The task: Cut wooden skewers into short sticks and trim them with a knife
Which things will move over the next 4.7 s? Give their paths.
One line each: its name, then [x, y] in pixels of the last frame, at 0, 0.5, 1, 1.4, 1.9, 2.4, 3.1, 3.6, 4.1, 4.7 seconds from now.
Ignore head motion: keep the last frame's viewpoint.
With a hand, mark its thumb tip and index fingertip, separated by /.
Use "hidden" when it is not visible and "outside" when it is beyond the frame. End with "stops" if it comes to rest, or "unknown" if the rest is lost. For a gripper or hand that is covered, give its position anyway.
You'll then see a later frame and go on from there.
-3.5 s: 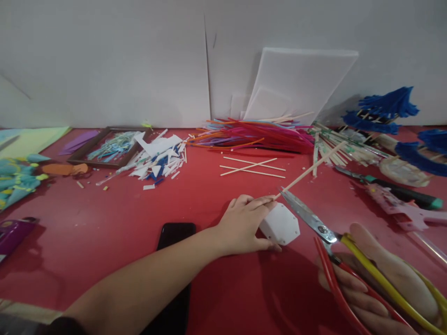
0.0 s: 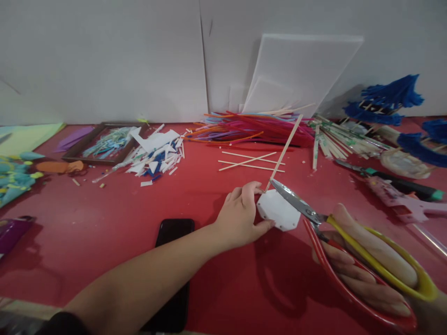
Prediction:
scissors with red and yellow handles: hidden hidden hidden [346, 212] [328, 221] [321, 237] [315, 238] [318, 236] [319, 238] [317, 240]
wooden skewer: [279, 163] [281, 163] [288, 143] [280, 175] [281, 195] [297, 210] [294, 208] [298, 212] [302, 216] [300, 219]
left hand: [272, 224]/[264, 187] [270, 224]/[265, 192] [248, 194]/[258, 189] [243, 183]/[246, 177] [276, 201]/[269, 206] [292, 220]/[286, 223] [287, 214]/[280, 223] [287, 219]/[288, 222] [304, 224]/[286, 229] [296, 224]/[285, 231]

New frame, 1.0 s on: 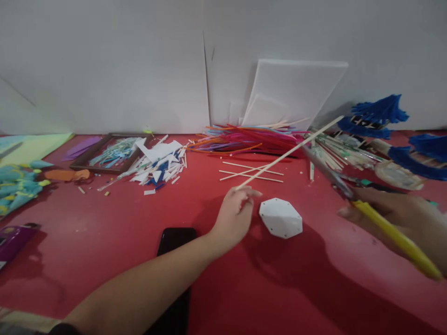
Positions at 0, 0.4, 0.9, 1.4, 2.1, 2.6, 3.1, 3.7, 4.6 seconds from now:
scissors with red and yellow handles: hidden [344, 222] [327, 231] [321, 247] [315, 247] [318, 246] [318, 248] [317, 250] [316, 252]
wooden skewer: [286, 154] [279, 185] [280, 204] [295, 219] [293, 217] [297, 221] [300, 225] [299, 228] [297, 225]
left hand: [249, 203]/[259, 198] [244, 192]/[247, 186] [276, 210]/[269, 215] [291, 229]/[285, 232] [286, 222]/[280, 232] [286, 227]/[287, 231] [301, 232]/[285, 237] [294, 233]/[285, 239] [285, 234]/[284, 238]

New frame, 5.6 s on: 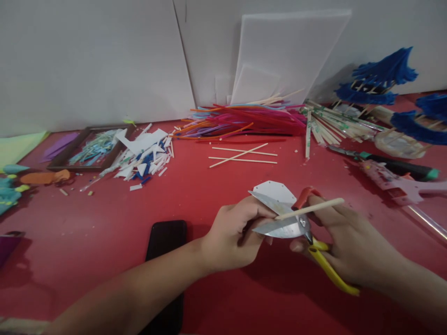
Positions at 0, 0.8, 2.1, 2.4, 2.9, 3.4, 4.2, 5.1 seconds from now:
scissors with red and yellow handles: [308, 234] [306, 232] [309, 232] [309, 232] [309, 232] [306, 223] [338, 186] [338, 186]
wooden skewer: [286, 216] [284, 212] [285, 213] [285, 213] [283, 212] [264, 201] [266, 214] [269, 211]
left hand: [271, 226]/[276, 231] [264, 224]/[278, 224] [268, 224]/[279, 228] [267, 223]/[278, 227] [267, 224]/[277, 227] [258, 204]/[259, 211] [268, 216]/[268, 217] [266, 215]/[269, 210]
right hand: [283, 231]/[302, 222] [291, 226]/[307, 226] [285, 228]/[311, 223] [289, 227]/[312, 224] [300, 226]/[312, 228] [291, 226]/[300, 205] [296, 210]/[284, 197] [292, 213]/[279, 215]

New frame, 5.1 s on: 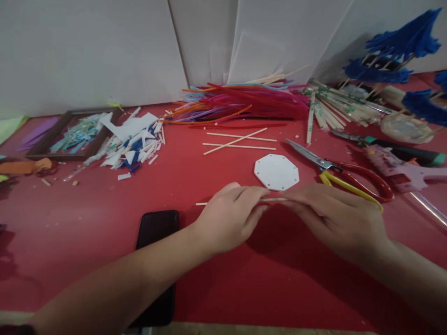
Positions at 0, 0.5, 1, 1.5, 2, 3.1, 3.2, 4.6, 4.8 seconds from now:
wooden skewer: [264, 200] [266, 203] [266, 205] [261, 211] [245, 192] [265, 183] [257, 176] [273, 188] [274, 186]
short wooden stick piece: hidden hidden hidden hidden [290, 203] [268, 197] stops
left hand: [261, 204]/[264, 199] [262, 206]/[257, 211] [258, 207]/[255, 215] [264, 205]/[262, 215] [270, 202]/[275, 199] [256, 199]/[260, 195] [253, 198]/[259, 191] [268, 206]/[261, 190] [262, 204]/[262, 191]
right hand: [289, 201]/[275, 204] [281, 207]/[266, 208] [285, 208]/[268, 213] [278, 211]/[276, 225] [290, 199]/[285, 202] [265, 199]/[260, 201] [265, 198]/[259, 200] [264, 202]/[264, 202] [265, 202]/[264, 198]

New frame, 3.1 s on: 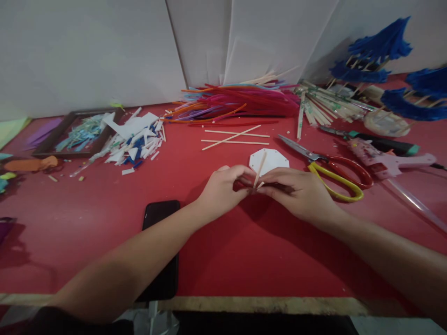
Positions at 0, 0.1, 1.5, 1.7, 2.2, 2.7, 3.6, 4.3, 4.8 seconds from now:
scissors with red and yellow handles: [323, 164] [323, 164] [323, 164] [323, 164] [320, 163] [356, 179] [329, 195] [327, 197] [322, 196]
wooden skewer: [258, 174] [251, 168] [265, 178] [266, 176] [265, 176] [271, 180] [268, 176] [271, 180] [266, 172]
left hand: [250, 189]/[254, 186] [248, 189]/[253, 182] [261, 194]/[254, 180] [256, 193]/[255, 181] [259, 193]/[262, 186] [261, 194]/[262, 193] [261, 194]/[257, 194] stops
right hand: [258, 188]/[253, 190] [258, 187]/[252, 189] [256, 190]/[257, 191] [258, 190]/[256, 187] [324, 177]/[332, 174] [344, 183]/[361, 170] [335, 200]/[334, 186] [329, 202]/[330, 189] [337, 201]/[326, 205]

